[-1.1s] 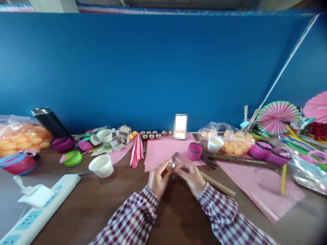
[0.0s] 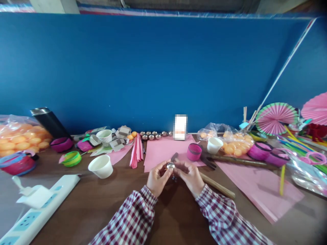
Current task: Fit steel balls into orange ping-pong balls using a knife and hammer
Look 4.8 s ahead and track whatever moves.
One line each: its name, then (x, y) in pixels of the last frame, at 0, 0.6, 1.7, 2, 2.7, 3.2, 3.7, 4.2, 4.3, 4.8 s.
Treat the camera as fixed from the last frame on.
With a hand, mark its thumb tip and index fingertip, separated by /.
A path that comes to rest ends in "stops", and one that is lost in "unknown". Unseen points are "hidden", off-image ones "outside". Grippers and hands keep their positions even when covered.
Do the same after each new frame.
orange ping-pong ball with shiny steel pieces: (170, 167) (171, 167) (164, 164) (157, 158) (157, 159) (158, 161) stops
hammer with wooden handle: (205, 178) (205, 178) (205, 178) (193, 171) (199, 170) (194, 172) stops
left hand: (172, 169)/(171, 161) (170, 167)/(170, 161) (164, 162)/(164, 157) (159, 159)/(156, 152) (160, 161)/(156, 153) (162, 164)/(158, 155) (164, 165)/(161, 156) stops
right hand: (175, 171)/(175, 165) (174, 170)/(172, 161) (184, 164)/(183, 160) (188, 169)/(190, 168) (189, 162)/(190, 165) (183, 166)/(179, 156) stops

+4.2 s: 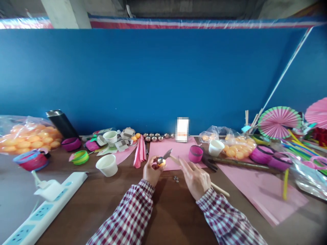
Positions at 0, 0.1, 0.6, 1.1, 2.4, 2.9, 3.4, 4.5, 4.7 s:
orange ping-pong ball with shiny steel pieces: (161, 163) (161, 163) (160, 162) (160, 164) (158, 159) (161, 159) (164, 161) (169, 164) (170, 164)
hammer with wooden handle: (194, 172) (194, 171) (192, 171) (193, 175) (200, 173) (200, 177) (204, 177) stops
left hand: (166, 165)/(161, 157) (167, 165)/(160, 158) (166, 167)/(161, 158) (164, 168)/(161, 159) (162, 160)/(158, 154) (159, 158)/(158, 155) (163, 160)/(162, 157) (169, 166)/(168, 158) (170, 167)/(169, 159)
right hand: (184, 168)/(180, 156) (184, 167)/(181, 155) (183, 168)/(180, 156) (181, 170)/(177, 158) (192, 166)/(186, 156) (184, 167)/(181, 165) (177, 175)/(175, 178) (178, 167)/(177, 167) (178, 167)/(178, 167)

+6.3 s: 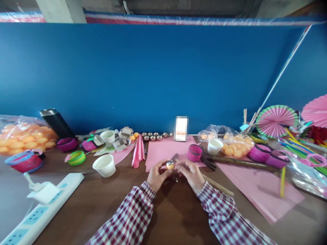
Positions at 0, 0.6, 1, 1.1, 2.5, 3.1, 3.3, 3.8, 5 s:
right hand: (178, 166)/(178, 166) (176, 169)/(175, 171) (175, 169)/(175, 172) (175, 169)/(175, 172) (175, 171)/(176, 173) (176, 171)/(177, 173) (176, 171)/(177, 171) (175, 171)/(177, 173) (175, 170)/(175, 169)

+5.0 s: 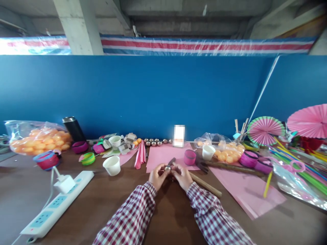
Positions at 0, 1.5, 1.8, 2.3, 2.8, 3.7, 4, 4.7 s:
orange ping-pong ball with shiny steel pieces: (168, 169) (141, 194) stops
left hand: (169, 170)/(168, 165) (141, 193)/(142, 185) stops
right hand: (171, 170)/(172, 170) (175, 174)/(174, 175) (174, 175)/(174, 177) stops

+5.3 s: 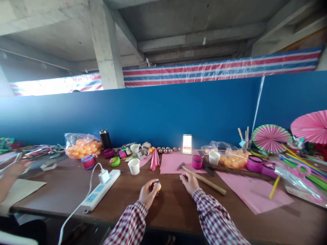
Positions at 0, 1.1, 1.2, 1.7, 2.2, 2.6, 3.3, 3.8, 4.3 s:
orange ping-pong ball with shiny steel pieces: (157, 186) (158, 187) (158, 186) (161, 180) (169, 175) (168, 176) (165, 174) stops
hammer with wooden handle: (201, 178) (201, 178) (201, 178) (201, 178) (200, 177) (201, 179) (190, 178) stops
left hand: (158, 184)/(158, 180) (161, 187)/(161, 181) (161, 186)/(160, 179) (163, 182)/(163, 176) (171, 178)/(169, 171) (171, 179)/(168, 172) (168, 176)/(164, 168) stops
right hand: (181, 175)/(181, 179) (181, 175)/(181, 179) (181, 174)/(182, 179) (190, 175)/(186, 170) (194, 175)/(193, 172) (194, 174)/(194, 173) (185, 176)/(184, 171) (184, 177)/(181, 170) (183, 177)/(181, 170)

